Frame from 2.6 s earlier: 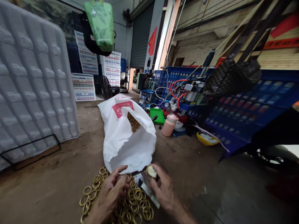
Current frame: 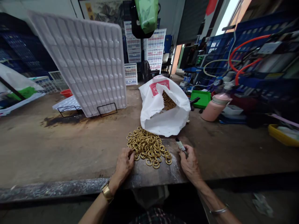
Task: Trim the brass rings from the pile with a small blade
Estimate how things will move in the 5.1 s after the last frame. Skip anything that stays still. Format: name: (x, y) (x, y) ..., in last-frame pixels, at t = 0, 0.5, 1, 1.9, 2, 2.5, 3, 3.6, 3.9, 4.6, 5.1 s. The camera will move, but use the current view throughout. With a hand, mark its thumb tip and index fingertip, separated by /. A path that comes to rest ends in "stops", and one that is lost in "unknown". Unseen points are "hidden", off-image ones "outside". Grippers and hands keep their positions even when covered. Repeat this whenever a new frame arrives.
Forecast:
small blade with white wrapped handle: (181, 147) (186, 153) (158, 162) (150, 160) (150, 160) (155, 161) (155, 165) (148, 171) (147, 174) stops
brass ring: hidden hidden hidden (140, 164) (142, 164) (147, 165) (143, 166) (141, 166) (141, 168) (139, 169) (138, 170)
left hand: (133, 153)/(134, 152) (134, 154)/(136, 154) (131, 154)/(134, 154) (140, 164)/(139, 161) (142, 165)/(140, 163) (149, 164)/(147, 170) (144, 166)/(144, 170) (143, 167)/(142, 173) (142, 170)/(141, 175) (140, 171)/(139, 176) (139, 171)/(138, 178)
right hand: (182, 151)/(181, 146) (180, 153)/(183, 149) (152, 160)/(149, 158) (143, 158)/(143, 163) (143, 158)/(143, 162) (148, 160)/(146, 162) (154, 167)/(149, 159) (152, 174)/(145, 161) (153, 176)/(145, 160) (154, 179)/(145, 171) (153, 179)/(144, 171)

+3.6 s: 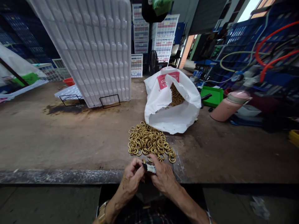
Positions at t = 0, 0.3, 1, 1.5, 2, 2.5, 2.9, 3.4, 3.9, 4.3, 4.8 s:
small blade with white wrapped handle: (149, 168) (149, 171) (148, 172) (148, 170) (146, 172) (145, 172) (144, 173) (139, 175) (135, 160) (143, 165) (158, 157)
brass ring: (143, 163) (143, 165) (141, 166) (140, 167) (138, 166) (137, 167) (136, 168) (130, 174) (124, 174) (124, 175) (131, 171)
left hand: (146, 165)/(143, 170) (144, 168)/(142, 172) (142, 168)/(140, 173) (141, 168)/(139, 175) (139, 168)/(138, 173) (139, 170)/(137, 175) (137, 171)/(136, 176) (131, 177)/(132, 184) (124, 173)/(125, 177) (123, 169)/(123, 171) (133, 161)/(133, 164)
right hand: (154, 171)/(147, 158) (154, 174)/(147, 156) (155, 177)/(146, 167) (154, 176)/(146, 167) (153, 176)/(145, 169) (151, 176)/(144, 169) (151, 176)/(144, 171) (147, 175)/(142, 170) (145, 162)/(139, 156) (153, 171)/(144, 162) (149, 158)/(150, 163)

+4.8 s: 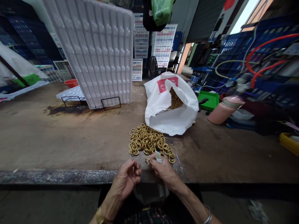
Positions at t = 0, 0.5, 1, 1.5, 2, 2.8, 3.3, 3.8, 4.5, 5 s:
small blade with white wrapped handle: (158, 157) (156, 159) (152, 158) (151, 160) (148, 160) (148, 163) (146, 165) (144, 162) (136, 152) (133, 146)
brass ring: (133, 170) hidden hidden hidden hidden hidden hidden hidden (119, 175) (120, 174)
brass ring: (148, 161) (145, 164) (141, 160) (141, 162) (141, 164) (140, 161) (140, 163) (141, 166) (122, 165) (120, 171)
left hand: (135, 160)/(135, 163) (144, 161)/(142, 166) (139, 159)/(139, 163) (140, 160)/(139, 165) (141, 161)/(142, 168) (139, 160)/(139, 165) (140, 161)/(139, 166) (138, 167)/(138, 173) (120, 161)/(124, 162) (120, 160)/(121, 166)
right hand: (150, 158)/(151, 163) (147, 160)/(148, 163) (142, 158)/(142, 163) (143, 157)/(145, 165) (142, 158)/(145, 166) (151, 167)/(144, 158) (152, 171)/(144, 164) (147, 167)/(143, 164) (141, 155)/(138, 153) (137, 148)/(135, 146)

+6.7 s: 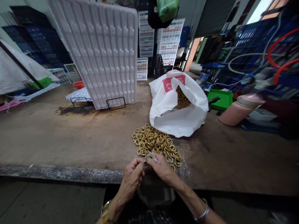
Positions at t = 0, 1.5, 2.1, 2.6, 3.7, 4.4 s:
small blade with white wrapped handle: (153, 157) (148, 163) (141, 155) (143, 153) (153, 151) (153, 151)
brass ring: (145, 161) (142, 170) (130, 166) (126, 173) hidden hidden
left hand: (145, 161)/(145, 167) (140, 169)/(141, 180) (129, 165)/(131, 162) (126, 162)/(126, 169) (143, 151)/(143, 152) (143, 153)/(144, 158)
right hand: (147, 157)/(149, 164) (151, 170)/(147, 165) (148, 158)/(143, 155) (147, 156)/(145, 153) (144, 151)/(145, 156) (146, 151)/(145, 154)

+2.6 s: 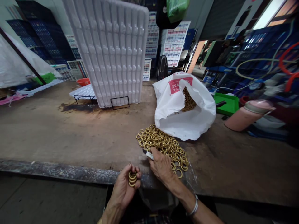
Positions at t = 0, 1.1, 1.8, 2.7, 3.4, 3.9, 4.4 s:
small blade with white wrapped handle: (149, 154) (160, 153) (160, 153) (153, 161) (152, 161) (156, 156) (156, 156)
brass ring: hidden (149, 154) (151, 158) (148, 159) (147, 163) (136, 166) (137, 169)
brass ring: hidden hidden hidden (148, 151) (148, 151) (143, 155) (145, 160)
left hand: (133, 163)/(133, 171) (150, 153)/(149, 153) (150, 155)/(150, 160) (147, 157)/(146, 162) (147, 159)/(145, 166) (139, 151)/(139, 159) (142, 157)/(140, 162)
right hand: (152, 158)/(150, 154) (150, 153)/(151, 157) (153, 153)/(152, 156) (156, 164)/(149, 160) (155, 166)/(149, 162) (149, 154)/(146, 158) (148, 156)/(144, 154)

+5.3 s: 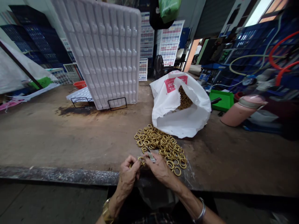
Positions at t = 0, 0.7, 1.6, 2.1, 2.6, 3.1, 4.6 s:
small blade with white wrapped handle: (151, 157) (151, 157) (146, 162) (143, 162) (148, 155) (149, 156) (146, 161)
left hand: (140, 159)/(136, 167) (145, 161)/(143, 163) (140, 160)/(140, 164) (140, 162)/(138, 168) (136, 160)/(136, 167) (134, 160)/(132, 166) (139, 164)/(135, 166)
right hand: (144, 156)/(144, 161) (144, 156)/(146, 163) (149, 165)/(144, 165) (151, 168)/(145, 162) (140, 157)/(140, 165) (141, 158)/(142, 161) (139, 163)/(142, 167)

